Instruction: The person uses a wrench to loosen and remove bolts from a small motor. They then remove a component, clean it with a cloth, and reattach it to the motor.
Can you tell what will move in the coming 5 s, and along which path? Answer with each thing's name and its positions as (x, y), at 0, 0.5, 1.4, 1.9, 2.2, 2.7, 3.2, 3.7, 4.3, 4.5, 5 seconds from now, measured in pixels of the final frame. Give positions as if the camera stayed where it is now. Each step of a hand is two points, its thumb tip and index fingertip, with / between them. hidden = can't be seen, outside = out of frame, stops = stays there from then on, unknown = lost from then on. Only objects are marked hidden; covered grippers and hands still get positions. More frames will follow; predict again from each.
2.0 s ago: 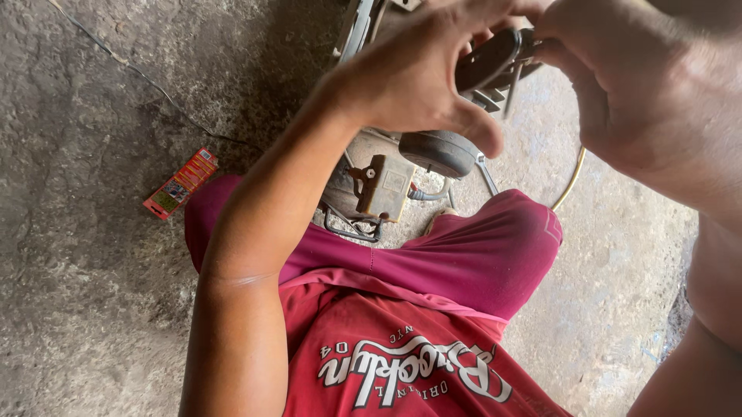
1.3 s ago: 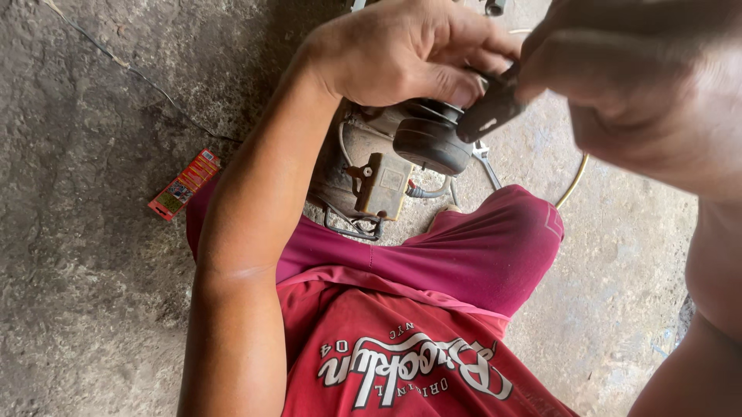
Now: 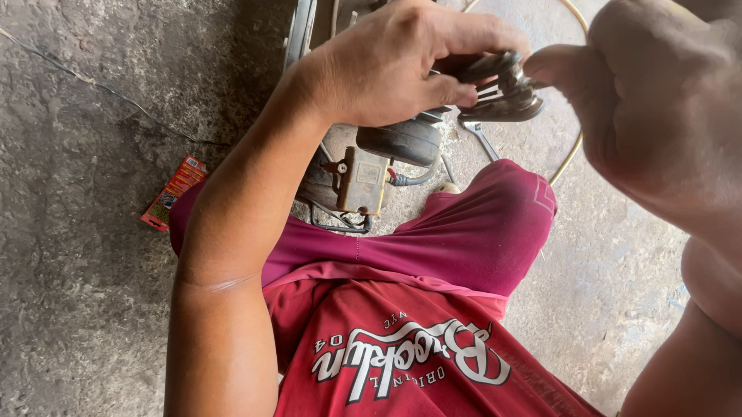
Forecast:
dark folding hex key set: (499, 89) (498, 79) (502, 79) (502, 78) (510, 67) (501, 36) (500, 71) (499, 76) (488, 62) (492, 76) (499, 79)
left hand: (467, 93)/(515, 44) (483, 119)/(538, 9) (471, 143)/(529, 77) (460, 119)/outside (502, 119)/(542, 25) (490, 113)/(524, 19) (461, 97)/(520, 40) (463, 108)/(504, 47) (464, 124)/(541, 17) (466, 123)/(530, 55) (475, 135)/(519, 49)
right hand: (561, 72)/(601, 76) (544, 62)/(553, 68) (531, 79)/(557, 54) (545, 66)/(558, 66) (559, 66)/(617, 58) (538, 53)/(561, 16) (557, 98)/(561, 90) (557, 92)/(581, 75) (576, 81)/(589, 81) (567, 90)/(563, 84) (565, 92)/(568, 91)

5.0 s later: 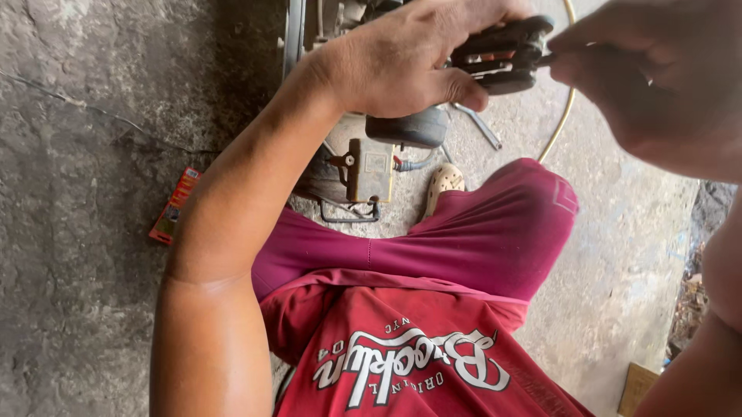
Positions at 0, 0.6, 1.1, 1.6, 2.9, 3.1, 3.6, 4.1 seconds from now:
left hand: (483, 113)/(519, 24) (442, 70)/(425, 25) (490, 77)/(501, 25) (451, 92)/(423, 30) (492, 114)/outside (538, 110)/(553, 4) (484, 113)/outside (478, 106)/outside
right hand: (567, 61)/(570, 60) (530, 50)/(543, 49) (537, 56)/(553, 52) (521, 37)/(527, 19) (553, 53)/(532, 52) (538, 28)/(578, 5) (556, 24)/(510, 42) (517, 39)/(551, 26)

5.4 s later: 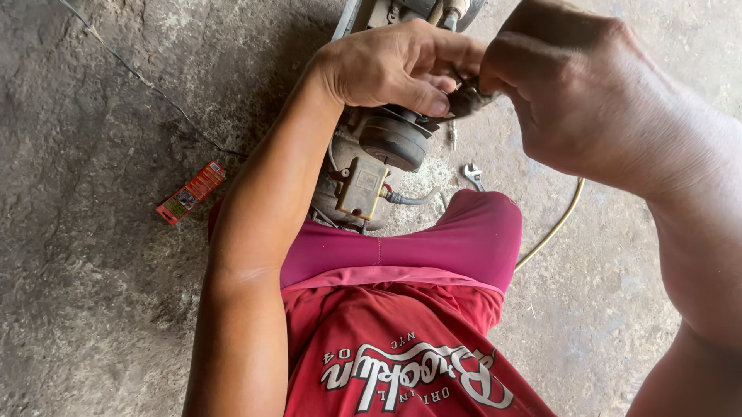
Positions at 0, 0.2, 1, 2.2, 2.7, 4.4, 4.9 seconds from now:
dark folding hex key set: (466, 95) (471, 81) (461, 83) (462, 75) (473, 91) (474, 84) (468, 75)
left hand: (448, 121)/(499, 70) (469, 136)/(503, 53) (459, 129)/(491, 66) (447, 114)/(475, 15) (471, 132)/(464, 78) (488, 150)/(508, 74) (499, 105)/(473, 53)
right hand: (500, 78)/(485, 81) (492, 97)/(512, 73) (490, 85)/(499, 74) (506, 61)/(459, 71) (494, 72)/(533, 54) (488, 89)/(512, 71) (476, 60)/(477, 50)

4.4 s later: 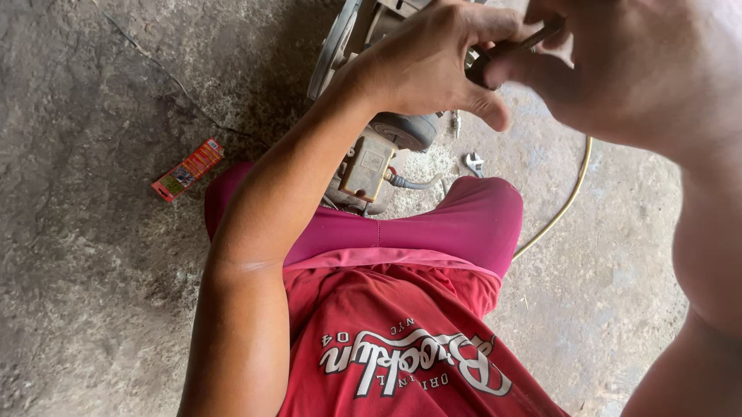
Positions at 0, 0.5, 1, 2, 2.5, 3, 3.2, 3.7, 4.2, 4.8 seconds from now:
dark folding hex key set: (492, 63) (486, 52) (558, 88) (414, 97) (418, 98) (410, 97) (414, 96) (435, 96) (445, 94) (403, 113)
left hand: (500, 133)/(526, 55) (515, 87)/(493, 29) (452, 89)/outside (396, 112)/(359, 4) (390, 110)/(356, 1) (386, 110)/(346, 5) (415, 96)/outside (613, 272)/(607, 268) (625, 250)/(605, 234) (400, 112)/(426, 42)
right hand: (508, 67)/(534, 48) (498, 34)/(499, 24) (613, 18)/(590, 38) (393, 119)/(421, 63) (396, 114)/(424, 55) (388, 114)/(412, 56) (392, 117)/(419, 56) (400, 119)/(423, 72) (411, 118)/(431, 64) (409, 81)/(402, 93)

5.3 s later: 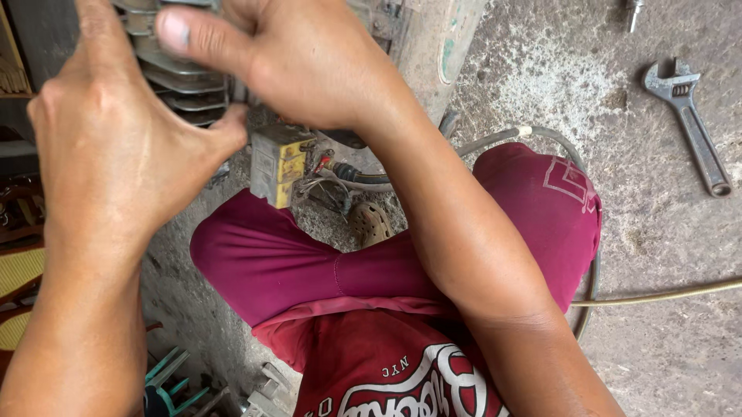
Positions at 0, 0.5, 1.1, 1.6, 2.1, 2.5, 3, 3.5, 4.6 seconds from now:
dark folding hex key set: (342, 132) (333, 122) (327, 126) (329, 125) (560, 38) (589, 137) (621, 122) outside outside
left hand: (214, 111)/outside (231, 100)/outside (255, 103)/outside (257, 107)/outside (249, 116)/outside (229, 136)/outside (265, 130)/outside (96, 46)/outside (213, 44)/outside
right hand: (161, 36)/(183, 25) (152, 31)/(195, 11) (176, 36)/(257, 44) (188, 37)/(265, 52) outside (615, 76)/(606, 87) (662, 62)/(650, 63) outside outside

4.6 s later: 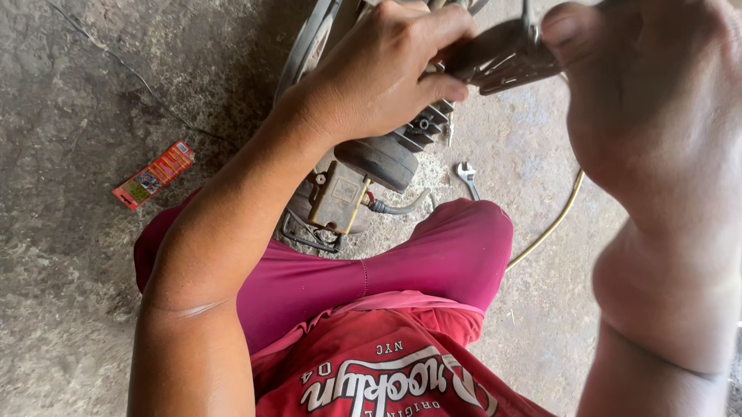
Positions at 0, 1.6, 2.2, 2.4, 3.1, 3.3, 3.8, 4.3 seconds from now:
dark folding hex key set: (508, 56) (534, 30) (529, 31) (534, 8) (477, 63) (470, 64) (419, 81) (421, 89)
left hand: (470, 99)/(466, 55) (468, 61)/outside (497, 105)/(489, 28) (499, 94)/(531, 7) (420, 134)/(456, 55) (421, 139)/(458, 61) (403, 141)/(498, 60) (412, 146)/outside
right hand: (586, 36)/(576, 48) (635, 29)/(636, 33) (626, 28)/(637, 37) (617, 34)/(636, 44) (605, 36)/(627, 48) (583, 39)/(605, 51) (456, 83)/(477, 84) (462, 70)/(486, 67)

